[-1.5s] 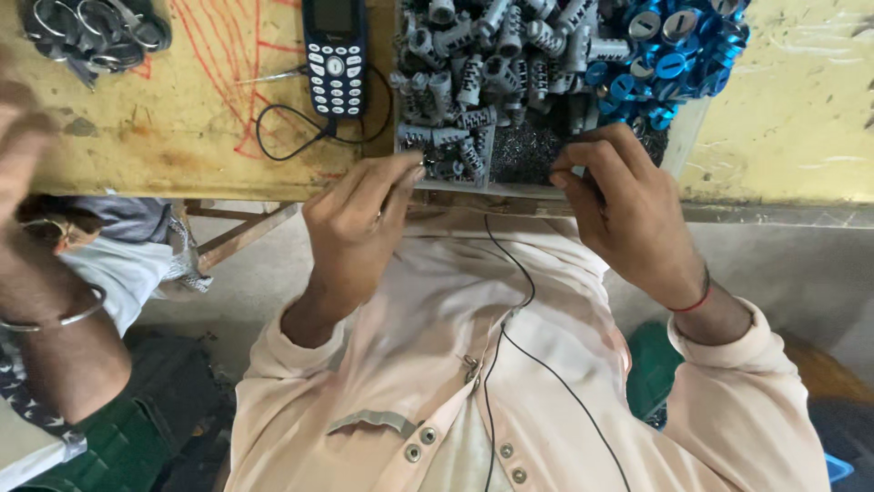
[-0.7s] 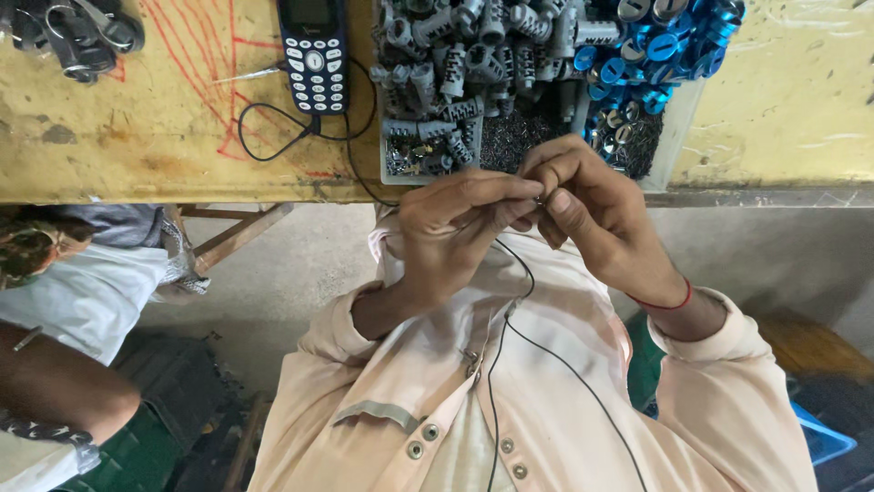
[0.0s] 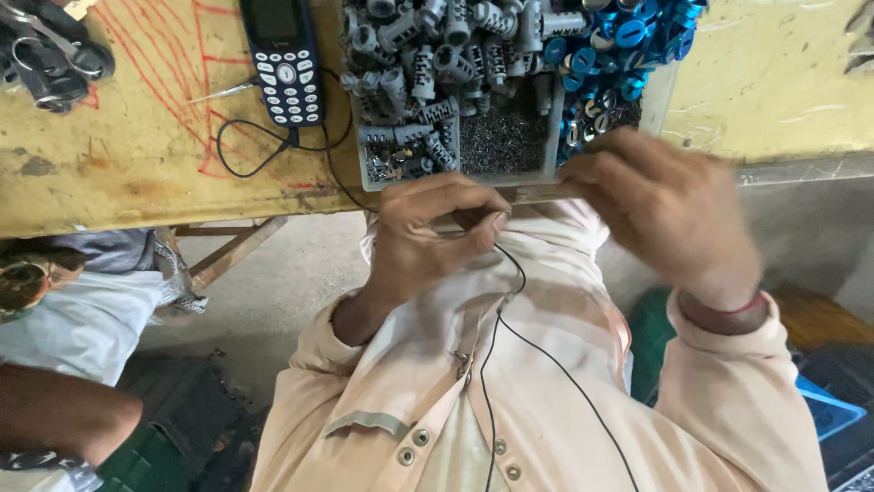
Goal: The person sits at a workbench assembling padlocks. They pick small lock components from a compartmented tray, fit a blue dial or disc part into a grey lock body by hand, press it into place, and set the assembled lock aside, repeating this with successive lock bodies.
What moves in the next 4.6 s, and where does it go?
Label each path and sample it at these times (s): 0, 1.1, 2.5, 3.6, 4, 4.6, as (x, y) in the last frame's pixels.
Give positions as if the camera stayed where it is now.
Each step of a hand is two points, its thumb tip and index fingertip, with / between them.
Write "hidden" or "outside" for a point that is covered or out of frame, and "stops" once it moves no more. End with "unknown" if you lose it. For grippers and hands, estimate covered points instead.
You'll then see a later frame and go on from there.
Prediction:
grey lock cylinder: hidden hidden (490, 108) (529, 225) (537, 248) (544, 217)
blue lock cap: hidden hidden hidden hidden (609, 120) (561, 222)
tiny metal lock shutter: (507, 215) (539, 215) (507, 241) hidden hidden hidden
left hand: (500, 221)/(503, 208) (527, 219)/(530, 206) (495, 244)/(499, 237) (527, 254)/(511, 210) (535, 261)/(534, 242) (528, 235)/(528, 226)
right hand: (556, 180)/(570, 166) (584, 189)/(598, 180) (502, 131)/(505, 118) (520, 224)/(523, 195) (621, 130)/(628, 122) (587, 228)/(572, 203)

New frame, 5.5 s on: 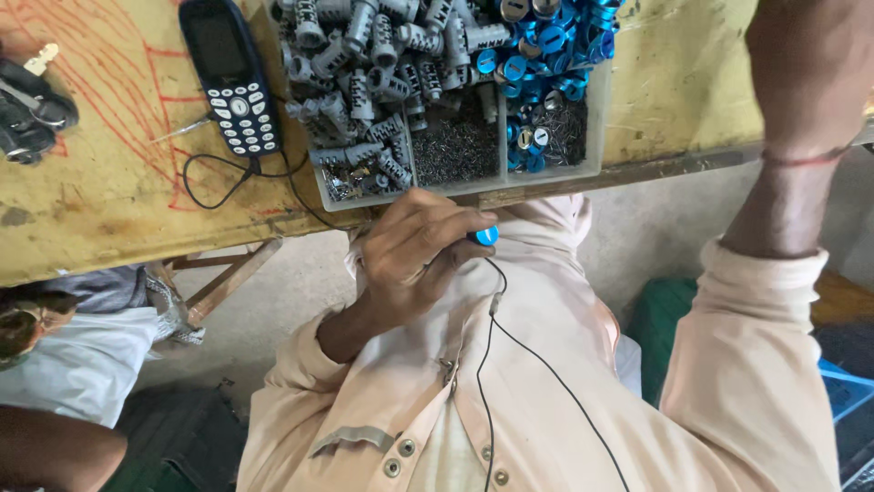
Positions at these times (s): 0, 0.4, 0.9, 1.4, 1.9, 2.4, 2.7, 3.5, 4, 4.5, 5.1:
grey lock cylinder: (472, 236) (481, 238) (494, 232) (566, 149) (663, 36) stops
blue lock cap: (486, 235) (496, 238) (506, 230) (571, 154) (657, 56) stops
black-headed keys on a ring: hidden hidden hidden (523, 249) (645, 91) stops
tiny metal lock shutter: hidden hidden hidden hidden hidden hidden hidden hidden hidden (347, 193) (486, 204)
left hand: (488, 253)/(485, 219) (497, 253)/(498, 218) (484, 240)/(495, 207) (474, 249)/(506, 237) (347, 197)/(343, 183) (347, 199)/(348, 178) (342, 205)/(345, 185) (336, 202)/(344, 176) (324, 227)/(344, 181) (328, 202)/(331, 185) (472, 214)/(469, 201)
right hand: (769, 11)/(759, 14) (817, 40)/(815, 33) (540, 236)/(530, 201) (535, 255)/(487, 230) (669, 111)/(672, 64) (480, 170)/(485, 158) (471, 163)/(475, 152) (481, 161)/(482, 151) (482, 163)/(483, 156) (479, 166)/(478, 156) (505, 193)/(495, 193)

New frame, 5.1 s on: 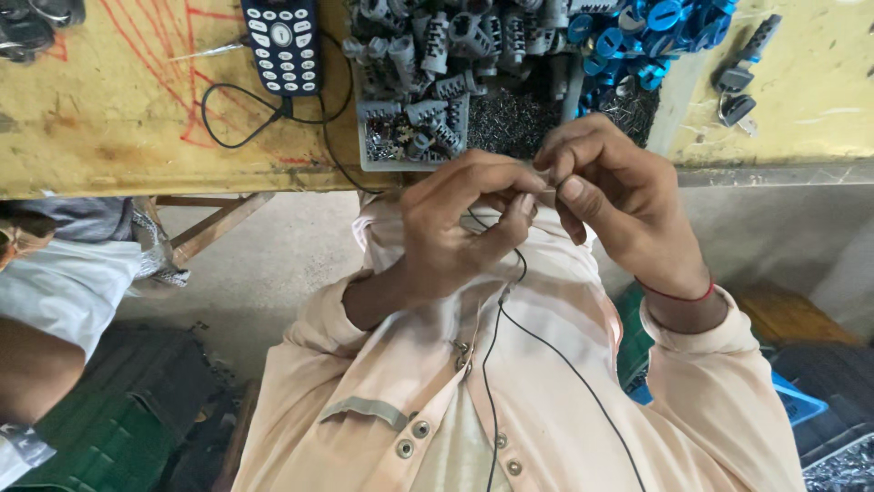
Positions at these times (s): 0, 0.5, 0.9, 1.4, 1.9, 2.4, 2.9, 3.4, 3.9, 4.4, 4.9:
tiny metal lock shutter: (542, 189) (554, 183) (544, 191) (550, 218) (555, 213) (563, 211) (557, 206) (548, 198) (544, 212) (555, 198) (553, 210)
left hand: (523, 198)/(528, 183) (533, 193)/(549, 170) (530, 204)/(533, 183) (540, 221)/(545, 205) (548, 218)/(550, 204) (554, 214)/(555, 202) (548, 210)/(549, 199) (534, 204)/(540, 190) (535, 216)/(536, 206) (543, 199)/(549, 188) (540, 211)/(543, 196)
right hand: (566, 180)/(553, 178) (565, 180)/(547, 180) (560, 185)/(568, 159) (629, 144)/(637, 132) (642, 132)/(646, 125) (650, 128)/(663, 111) (630, 176)/(639, 170) (671, 129)/(681, 127) (638, 131)/(648, 113) (560, 199)/(577, 188) (556, 211)/(570, 201)

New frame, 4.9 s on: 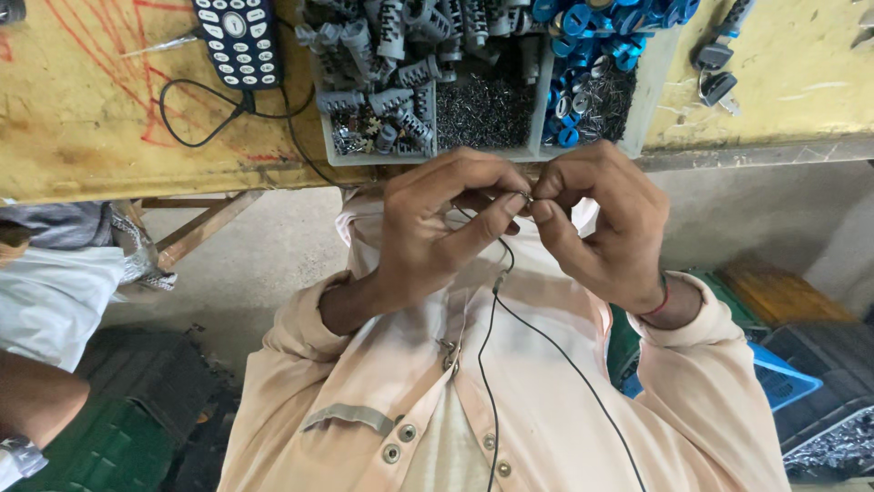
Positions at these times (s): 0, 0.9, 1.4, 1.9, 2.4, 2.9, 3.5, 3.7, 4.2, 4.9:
grey lock cylinder: hidden (489, 65) (504, 217) (501, 200) (494, 197) (453, 206) (489, 226) (496, 221) (499, 222) (515, 196)
small round metal cap: hidden hidden hidden hidden hidden hidden (532, 118) (586, 195) hidden hidden
tiny metal lock shutter: (529, 200) (494, 232) (491, 224) (491, 202) hidden hidden hidden hidden hidden hidden
left hand: (514, 201)/(517, 185) (483, 236)/(486, 231) (482, 230)/(479, 222) (485, 209)/(473, 208) (485, 199)/(474, 197) (453, 210)/(443, 187) (485, 241)/(487, 212) (493, 238)/(491, 219) (494, 233)/(495, 215) (501, 215)/(502, 204)
right hand: (533, 200)/(546, 189) (490, 88)/(507, 67) (499, 230)/(513, 197) (511, 194)/(504, 175) (522, 193)/(500, 182) (493, 119)/(495, 91) (532, 148)/(545, 139) (592, 216)/(604, 174) (800, 121)/(828, 81) (586, 123)/(597, 120)

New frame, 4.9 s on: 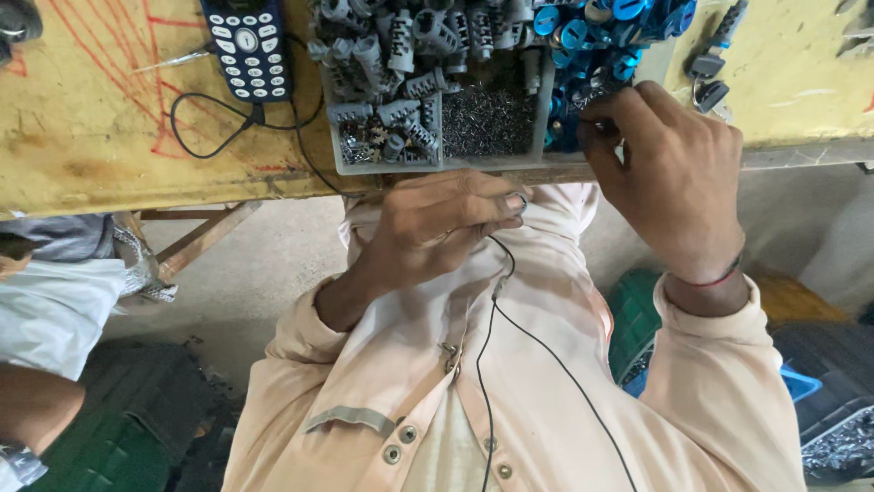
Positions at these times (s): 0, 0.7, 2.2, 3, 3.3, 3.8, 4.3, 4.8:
grey lock cylinder: (731, 18) (731, 18) (731, 18) (533, 146) (525, 155) hidden hidden hidden
blue lock cap: (718, 41) (718, 41) (718, 41) (555, 154) (533, 166) hidden hidden hidden
black-headed keys on a ring: (707, 81) (707, 81) (707, 81) (607, 175) (541, 185) hidden hidden hidden
grey lock cylinder: (519, 202) (528, 206) (540, 243) (538, 206) (519, 213) hidden hidden hidden
blue lock cap: (590, 123) (624, 103) (550, 249) (549, 210) (534, 211) hidden hidden hidden
left hand: (505, 221)/(506, 211) (513, 225)/(520, 212) (543, 258)/(567, 221) (531, 208)/(550, 177) (525, 220)/(527, 195) (422, 207)/(408, 201) (361, 173)/(365, 159) (357, 169)/(362, 159)
right hand: (585, 131)/(596, 129) (636, 102)/(644, 110) (552, 241)/(561, 183) (584, 201)/(671, 173) (526, 240)/(570, 198) (543, 173)/(575, 119) (525, 143)/(529, 133) (517, 146)/(519, 133)

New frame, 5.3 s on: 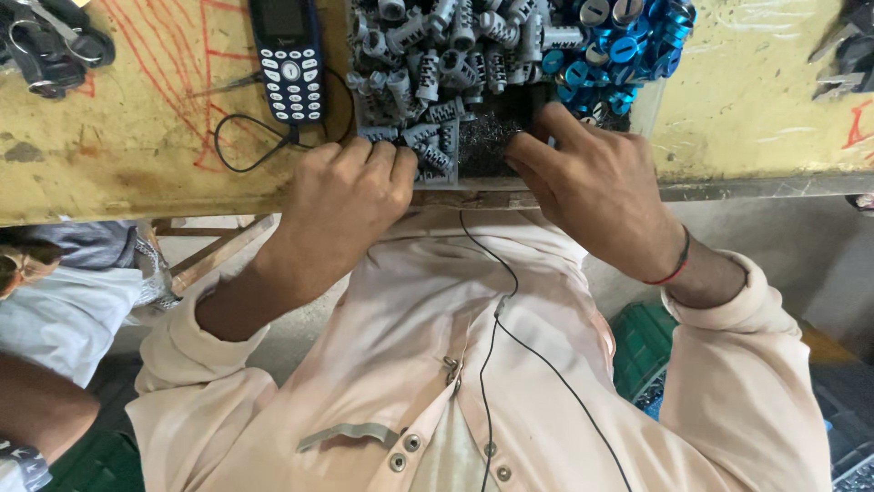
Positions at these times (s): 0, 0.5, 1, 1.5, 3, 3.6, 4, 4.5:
tiny metal lock shutter: hidden hidden hidden hidden (388, 172) (426, 184) (512, 207) (520, 210)
left hand: (380, 184)/(383, 180) (377, 176)/(379, 176) (367, 177)/(370, 170) (388, 181)/(380, 166) (378, 175)/(377, 166) (418, 185)/(421, 173) (499, 217)/(500, 196) (494, 225)/(514, 207)
right hand: (513, 167)/(521, 154) (508, 174)/(511, 165) (510, 173)/(515, 165) (513, 167)/(520, 160) (521, 172)/(520, 163) (512, 198)/(518, 184) (521, 208)/(532, 199) (523, 218)/(536, 201)

